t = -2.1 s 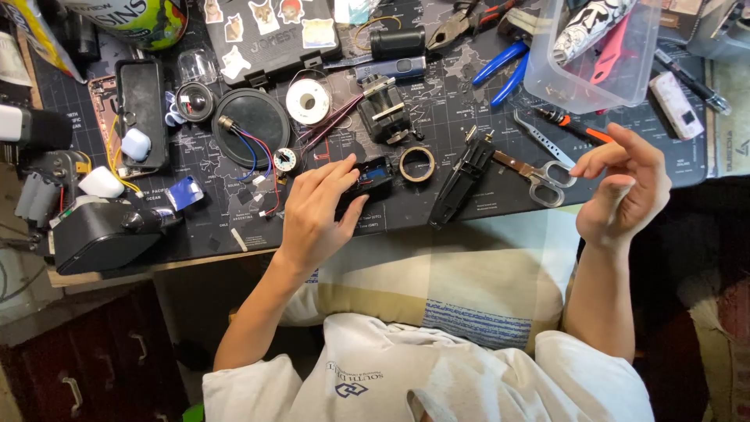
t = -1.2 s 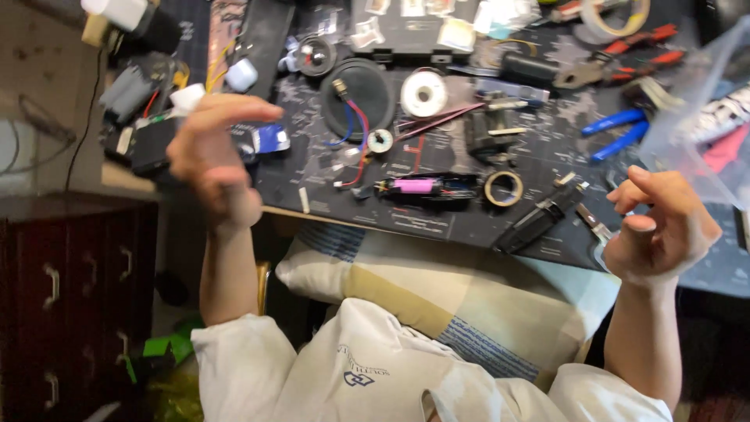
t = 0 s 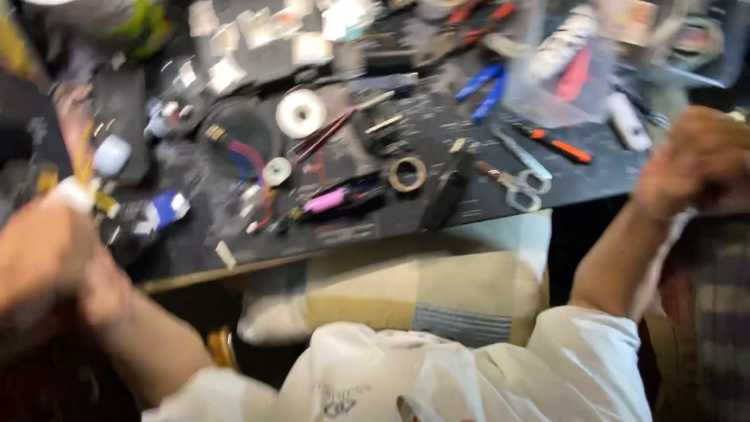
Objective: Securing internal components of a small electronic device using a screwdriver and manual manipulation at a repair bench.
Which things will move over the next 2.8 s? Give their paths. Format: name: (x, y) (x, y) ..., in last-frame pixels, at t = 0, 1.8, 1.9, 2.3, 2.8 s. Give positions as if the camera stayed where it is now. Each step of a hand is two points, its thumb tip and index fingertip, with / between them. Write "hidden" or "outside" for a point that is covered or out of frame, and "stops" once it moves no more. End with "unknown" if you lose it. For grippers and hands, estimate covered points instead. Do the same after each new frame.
orange and black screwdriver: (553, 143) (553, 143) (553, 121) (611, 122) (576, 151)
right hand: (690, 144)/(713, 156) (567, 143)/(583, 122) (572, 139)/(582, 126) (633, 135)/(632, 126) (609, 155)/(595, 136)

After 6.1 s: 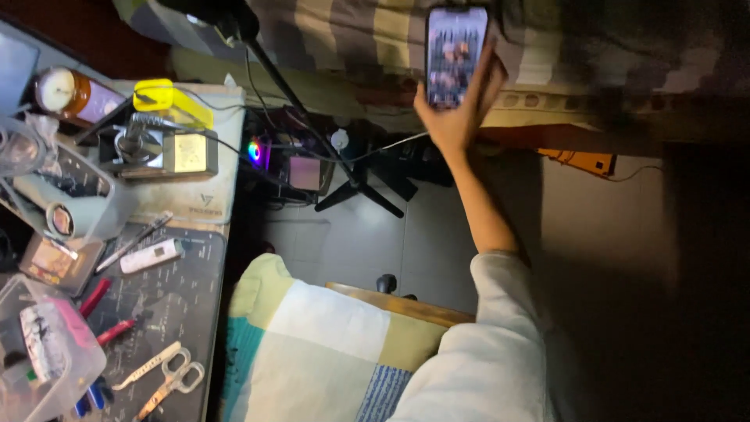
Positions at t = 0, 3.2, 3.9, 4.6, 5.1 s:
orange and black screwdriver: hidden hidden (252, 412) outside outside
black smartphone: (455, 57) (270, 265) outside outside outside
right hand: (422, 83)/(488, 49) (399, 161)/(406, 102) (315, 223)/(308, 208) (275, 267)/(262, 252) (267, 280)/(258, 257)

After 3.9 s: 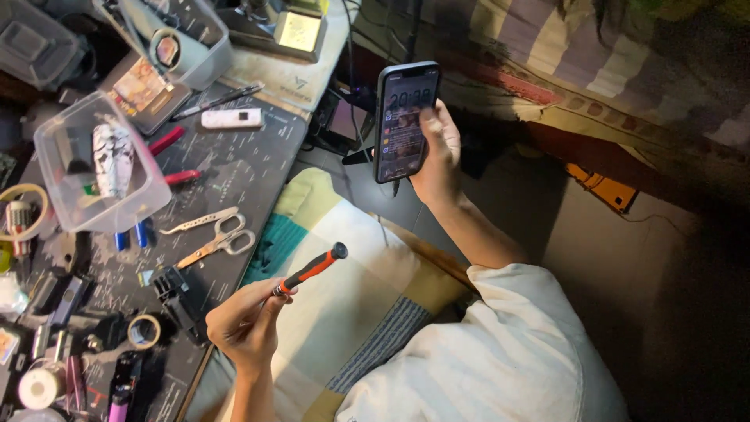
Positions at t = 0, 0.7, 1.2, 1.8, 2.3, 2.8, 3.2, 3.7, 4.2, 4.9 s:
orange and black screwdriver: (308, 271) (301, 307) (289, 315) (291, 291) (290, 286) (288, 277) (268, 257) (256, 210) stops
black smartphone: (405, 122) (348, 153) (339, 157) (342, 158) (339, 161) (343, 157) (317, 168) (298, 197) (294, 209) (299, 207)
left hand: (281, 294)/(284, 285) (266, 328)/(262, 313) (272, 293)/(277, 285) (284, 277)/(289, 268) (292, 277)/(289, 262) (284, 276)/(277, 251) (271, 251)/(278, 232) (281, 238)/(280, 187) (291, 254)/(277, 199) (300, 249)/(280, 198)
right hand: (424, 114)/(412, 105) (371, 145)/(358, 130) (356, 157)/(351, 135) (358, 158)/(351, 136) (354, 161)/(348, 138) (363, 158)/(351, 135) (347, 197)/(322, 135) (330, 238)/(308, 168) (318, 259)/(298, 182) (318, 238)/(304, 181)

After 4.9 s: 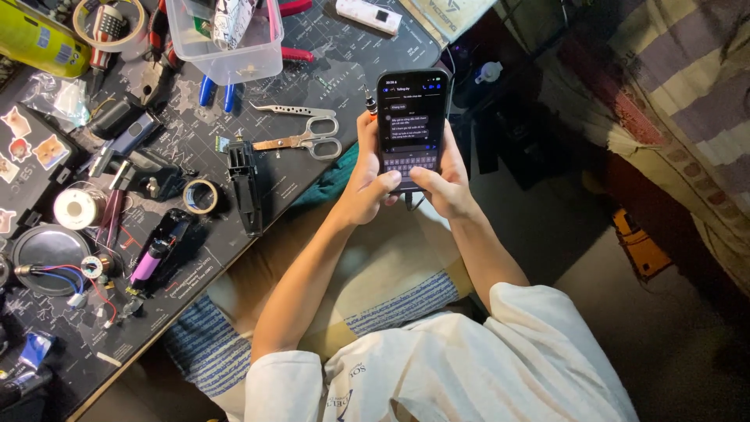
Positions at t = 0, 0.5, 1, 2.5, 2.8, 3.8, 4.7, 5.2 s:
right hand: (412, 172)/(423, 108) (430, 176)/(422, 108) (419, 177)/(422, 113) (408, 179)/(419, 113) (410, 167)/(423, 112) (412, 178)/(421, 111) (416, 166)/(426, 105) (411, 175)/(425, 108)

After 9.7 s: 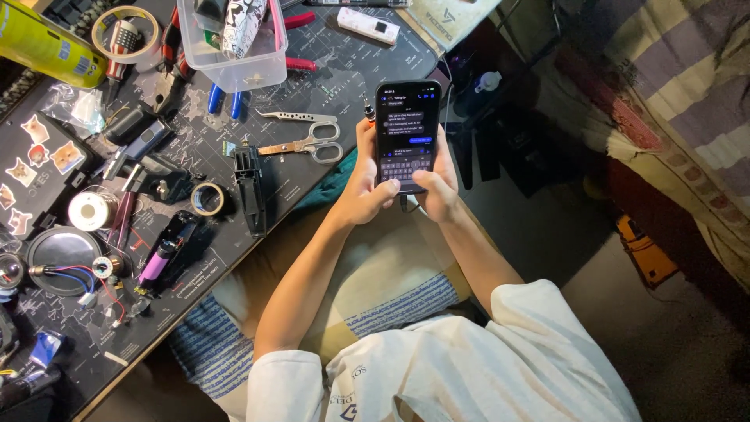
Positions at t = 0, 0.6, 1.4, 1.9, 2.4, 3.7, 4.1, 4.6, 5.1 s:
left hand: (400, 187)/(394, 123) (398, 173)/(392, 121) (403, 183)/(393, 121) (399, 186)/(393, 124) (394, 175)/(394, 122) (404, 182)/(391, 119) (392, 178)/(390, 122) (388, 178)/(390, 122) (395, 178)/(389, 123)
right hand: (417, 171)/(425, 115) (418, 170)/(422, 114) (418, 177)/(423, 113) (429, 162)/(424, 113) (419, 177)/(423, 114) (408, 171)/(418, 112) (415, 173)/(421, 112) (407, 172)/(420, 112) (406, 182)/(419, 114)

